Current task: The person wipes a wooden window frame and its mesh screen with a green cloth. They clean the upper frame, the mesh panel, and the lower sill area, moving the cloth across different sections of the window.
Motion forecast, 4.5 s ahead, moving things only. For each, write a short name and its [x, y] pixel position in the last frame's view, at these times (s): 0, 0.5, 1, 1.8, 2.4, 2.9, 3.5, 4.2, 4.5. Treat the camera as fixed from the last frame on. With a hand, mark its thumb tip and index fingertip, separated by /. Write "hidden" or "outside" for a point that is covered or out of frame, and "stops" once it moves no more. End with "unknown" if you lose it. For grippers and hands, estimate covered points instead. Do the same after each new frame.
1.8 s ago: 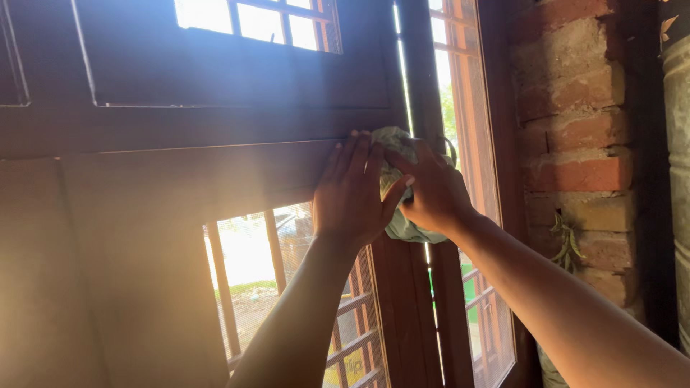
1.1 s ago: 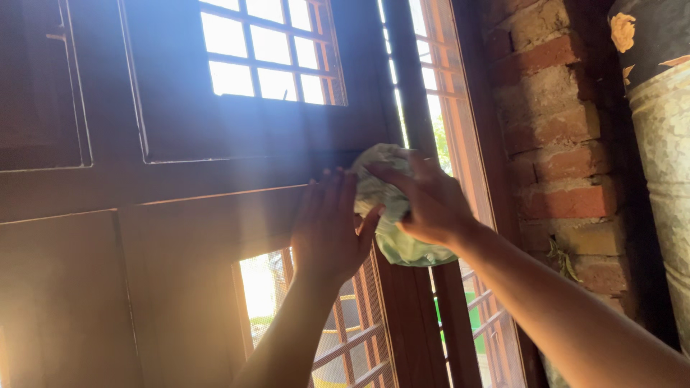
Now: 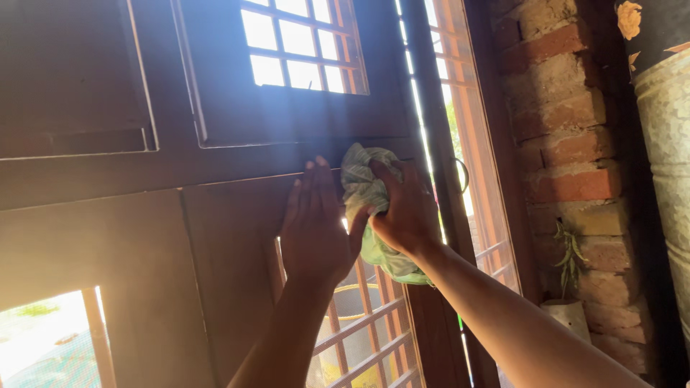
green cloth: [367, 205] [363, 185] [389, 220] [373, 238] [334, 265] [304, 261] [314, 275] [367, 268] [398, 277]
left hand: [370, 206]/[320, 161] [364, 196]/[342, 166] [394, 198]/[364, 171] [374, 217]/[347, 183] [327, 238]/[296, 199] [290, 237]/[259, 209] [293, 236]/[261, 218] [335, 271]/[328, 255] [363, 270]/[350, 237]
right hand: [374, 210]/[374, 162] [356, 218]/[357, 197] [387, 213]/[386, 169] [379, 236]/[359, 183] [345, 270]/[323, 201] [321, 275]/[285, 203] [336, 297]/[298, 243] [388, 288]/[347, 260] [417, 303]/[383, 262]

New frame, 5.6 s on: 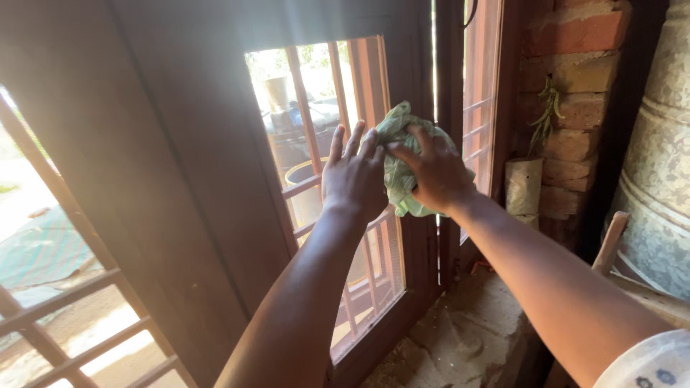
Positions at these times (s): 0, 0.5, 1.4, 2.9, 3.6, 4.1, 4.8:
green cloth: [401, 167] [400, 215] [398, 278] outside outside outside outside
wooden window panel with mesh screen: [336, 205] [336, 205] [336, 205] [336, 205] [336, 205] [336, 205] [335, 168]
left hand: [371, 182]/[379, 143] [376, 238]/[375, 198] [374, 322]/[373, 271] outside outside/[221, 371] outside/[211, 357] outside/[206, 352]
right hand: [410, 188]/[390, 148] [409, 237]/[386, 206] [412, 288]/[382, 272] outside/[344, 383] outside/[313, 349] outside/[281, 337] outside/[259, 307]

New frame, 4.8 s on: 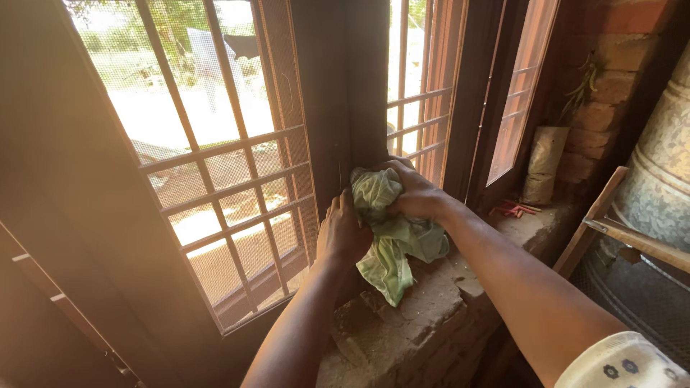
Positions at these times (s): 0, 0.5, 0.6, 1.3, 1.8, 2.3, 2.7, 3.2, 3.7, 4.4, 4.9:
green cloth: [388, 224] [424, 232] [440, 236] [644, 251] outside outside outside [674, 122] [648, 153] [638, 137] [649, 114]
wooden window panel with mesh screen: [416, 102] [434, 113] [447, 112] [530, 116] [567, 107] [578, 110] [592, 106] [591, 113] [594, 108] [574, 104] [579, 104]
left hand: [363, 226]/[345, 185] [397, 221]/[377, 174] [411, 220]/[396, 171] [607, 228]/[593, 166] [657, 199]/[663, 141] [626, 185]/[647, 136] [610, 157]/[646, 125] [631, 115]/[666, 64] [625, 152]/[644, 92] [626, 138]/[636, 91] [629, 104]/[653, 77]
right hand: [385, 214]/[376, 166] [426, 225]/[415, 172] [445, 225]/[432, 174] [663, 249]/[634, 167] outside outside outside [668, 125]/[658, 86] [669, 144]/[648, 104] [627, 132]/[657, 78] [640, 134]/[670, 67]

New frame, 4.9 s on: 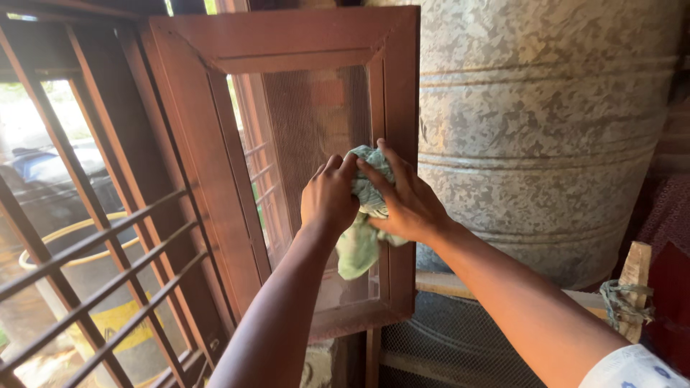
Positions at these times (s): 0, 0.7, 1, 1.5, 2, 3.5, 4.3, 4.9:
green cloth: [367, 205] [376, 137] [374, 142] [371, 143] [382, 161] [379, 173] [354, 125] [328, 122]
wooden window panel with mesh screen: [307, 192] [316, 191] [319, 187] [324, 180] [328, 181] [316, 179] stops
left hand: [346, 194]/[353, 164] [368, 158]/[376, 85] [366, 166]/[379, 90] [369, 166]/[374, 95] [350, 191]/[359, 106] [338, 182]/[339, 104] [326, 177]/[308, 94] [290, 147]/[248, 78]
right hand: [369, 224]/[360, 160] [383, 161]/[382, 98] [374, 164]/[383, 107] [378, 158]/[373, 115] [402, 180]/[389, 136] [379, 180]/[349, 171] [369, 145]/[353, 91] [338, 136]/[331, 78]

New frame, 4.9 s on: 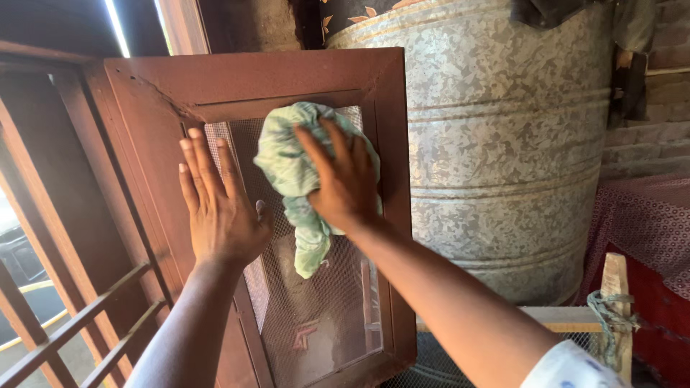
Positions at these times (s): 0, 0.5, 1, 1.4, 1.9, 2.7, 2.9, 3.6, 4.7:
green cloth: [302, 175] [283, 180] [296, 182] [313, 162] [272, 180] [256, 182] [285, 176] [317, 133] [314, 100]
wooden window panel with mesh screen: [304, 239] [305, 240] [303, 246] [300, 246] [299, 252] [297, 256] [299, 258] [285, 269] [276, 215]
left hand: [265, 206]/[214, 139] [236, 174]/[191, 134] [256, 167]/[195, 131] [263, 172]/[187, 130] [252, 176]/[181, 137] [246, 182]/[174, 139] [242, 180]/[174, 138] [286, 156]/[253, 99] [286, 75]/[268, 66]
right hand: [313, 188]/[303, 132] [284, 196]/[255, 157] [296, 173]/[274, 162] [326, 175]/[314, 125] [286, 191]/[261, 149] [273, 179]/[241, 149] [294, 188]/[282, 140] [331, 156]/[321, 92] [321, 90]/[324, 24]

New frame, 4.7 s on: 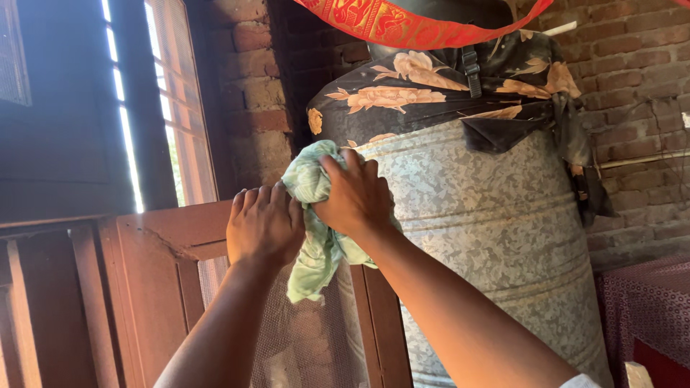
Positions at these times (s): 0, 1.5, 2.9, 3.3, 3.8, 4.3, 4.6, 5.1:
green cloth: [318, 216] [335, 185] [390, 205] [426, 215] [408, 222] [396, 218] [393, 193] [370, 223]
wooden window panel with mesh screen: [282, 323] [279, 331] [311, 311] [318, 311] [316, 313] [319, 314] [320, 314] [302, 325]
left hand: [295, 199]/[281, 191] [284, 186]/[267, 170] [375, 191]/[360, 174] [385, 196]/[361, 175] [387, 196]/[366, 178] [387, 188]/[360, 164] [387, 187]/[357, 165] [374, 189]/[333, 153]
right hand: [324, 207]/[326, 159] [346, 166]/[330, 132] [397, 181]/[407, 160] [430, 192]/[427, 182] [413, 199]/[408, 190] [406, 206]/[416, 166] [404, 206]/[410, 155] [367, 210]/[373, 170]

